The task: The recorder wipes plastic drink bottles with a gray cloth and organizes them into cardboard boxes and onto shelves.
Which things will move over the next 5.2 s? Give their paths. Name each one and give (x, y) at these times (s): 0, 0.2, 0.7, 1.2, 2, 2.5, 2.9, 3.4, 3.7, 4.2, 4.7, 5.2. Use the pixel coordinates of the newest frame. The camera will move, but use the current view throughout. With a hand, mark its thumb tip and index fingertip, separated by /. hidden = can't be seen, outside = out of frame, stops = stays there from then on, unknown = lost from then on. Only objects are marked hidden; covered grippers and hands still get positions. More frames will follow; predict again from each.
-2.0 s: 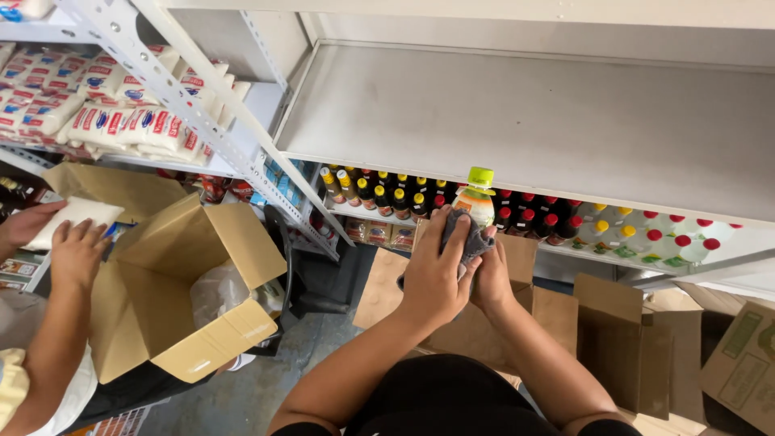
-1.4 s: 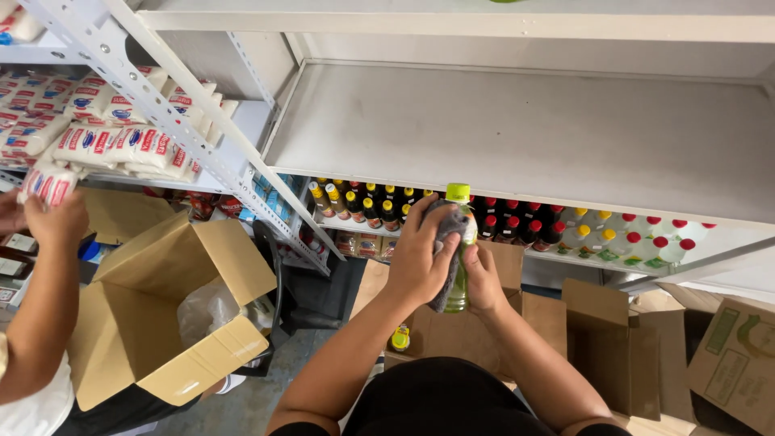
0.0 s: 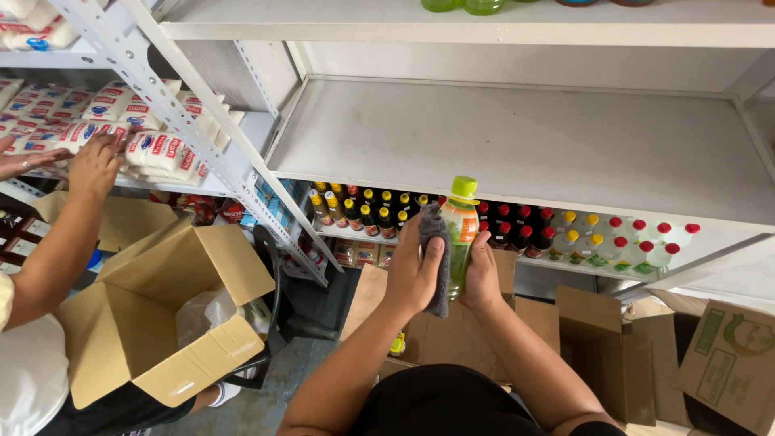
gray cloth: (435, 257) (447, 273) (421, 263) (419, 269) (409, 262) (405, 261) (395, 264) (388, 267) (371, 250) (384, 242) (383, 248) (395, 246)
green tea bottle with lime cap: (458, 237) (465, 221) (461, 235) (431, 230) (417, 229) (411, 228) (399, 231) (395, 232) (395, 235) (405, 230) (411, 233) (414, 231)
left hand: (441, 240)/(432, 211) (455, 263)/(431, 229) (417, 236)/(421, 223) (447, 268)/(410, 229) (431, 260)/(389, 223) (427, 258)/(385, 225) (417, 260)/(373, 230) (412, 268)/(365, 233) (387, 252)/(346, 216) (398, 231)/(368, 205) (385, 226)/(371, 209) (402, 230)/(382, 206)
right hand: (490, 231)/(454, 219) (501, 219)/(460, 215) (493, 217)/(448, 216) (469, 220)/(453, 206) (443, 223)/(432, 210) (428, 224)/(423, 214) (421, 227)/(416, 216) (416, 228)/(401, 209) (406, 231)/(400, 208) (413, 230)/(407, 212) (437, 219)/(414, 209) (424, 226)/(414, 213)

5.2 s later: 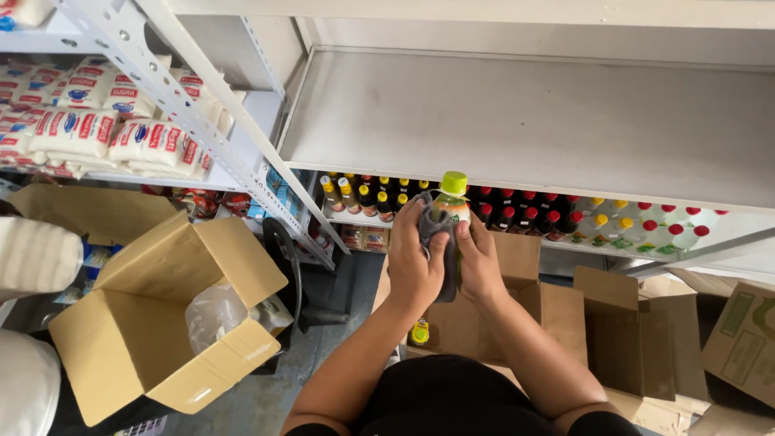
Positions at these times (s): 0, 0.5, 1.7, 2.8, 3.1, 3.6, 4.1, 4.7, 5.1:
gray cloth: (438, 246) (433, 250) (425, 230) (377, 225) (358, 190) outside outside stops
green tea bottle with lime cap: (449, 225) (463, 231) (441, 224) (417, 173) (414, 141) outside outside outside outside
left hand: (447, 229)/(420, 201) (434, 222)/(429, 210) (443, 241)/(417, 202) (378, 199)/(398, 179) (362, 166)/(384, 153) outside outside outside outside
right hand: (463, 220)/(448, 204) (490, 220)/(464, 200) (465, 245)/(443, 201) (424, 200)/(436, 150) (374, 175)/(414, 141) outside outside outside outside

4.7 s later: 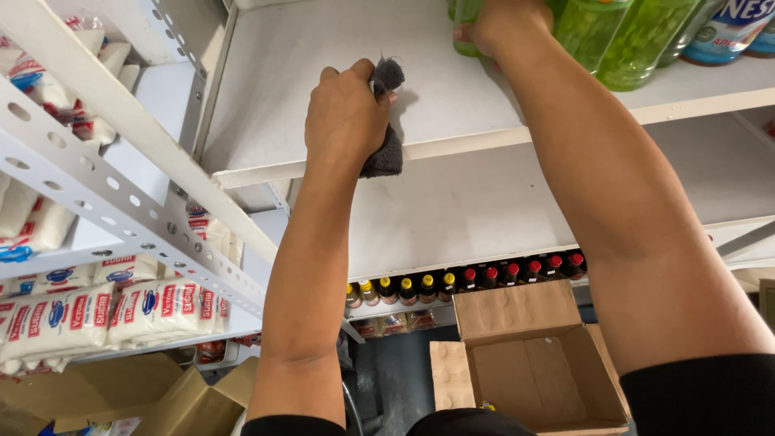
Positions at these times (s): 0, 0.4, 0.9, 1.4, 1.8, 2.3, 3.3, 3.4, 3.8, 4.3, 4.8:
gray cloth: (386, 121) (387, 124) (382, 121) (451, 273) (489, 357) (489, 417) (502, 423) (515, 412) (563, 397) (556, 350) (607, 390)
green tea bottle with lime cap: (488, 407) (488, 407) (488, 407) (488, 407) (488, 407) (494, 407) (506, 408) (526, 399) (585, 392) (610, 406) (612, 431)
right hand: (454, 35)/(493, 34) (463, 25)/(500, 7) (449, 41)/(485, 34) (528, 261)/(539, 248) (541, 360)/(545, 348) (544, 432)/(544, 421) (561, 430)/(563, 413) (563, 427)/(564, 397) (581, 429)/(569, 373) (660, 423)/(583, 399) outside/(585, 402)

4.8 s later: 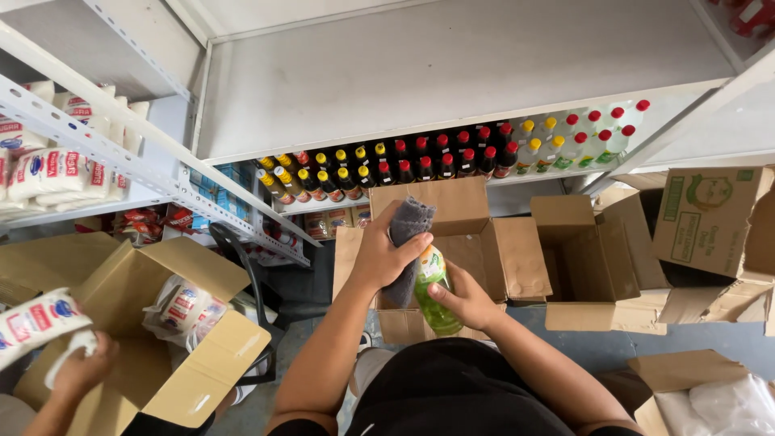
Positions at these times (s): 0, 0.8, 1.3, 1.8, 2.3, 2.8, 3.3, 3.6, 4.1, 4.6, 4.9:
gray cloth: (407, 242) (403, 241) (400, 224) (438, 244) (443, 249) (438, 238) (474, 222) (465, 241) (437, 239) (458, 275) (461, 270)
green tea bottle with lime cap: (434, 286) (434, 285) (443, 253) (455, 247) (466, 238) (477, 223) (480, 223) (484, 214) (496, 219) (510, 223) (506, 216)
left hand: (429, 237)/(422, 219) (422, 248)/(420, 209) (393, 207)/(384, 187) (442, 230)/(427, 206) (453, 247)/(434, 220) (444, 232)/(426, 202) (486, 244)/(483, 202) (477, 265)/(489, 229) (444, 236)/(442, 203) (451, 241)/(471, 238) (462, 246)/(467, 227)
right hand: (429, 286)/(422, 267) (445, 279)/(420, 274) (463, 249)/(441, 235) (470, 250)/(456, 225) (467, 273)/(468, 220) (518, 252)/(481, 209) (540, 262)/(471, 218) (556, 251)/(477, 215) (517, 240)/(487, 208) (518, 242)/(512, 211) (531, 227)/(495, 220)

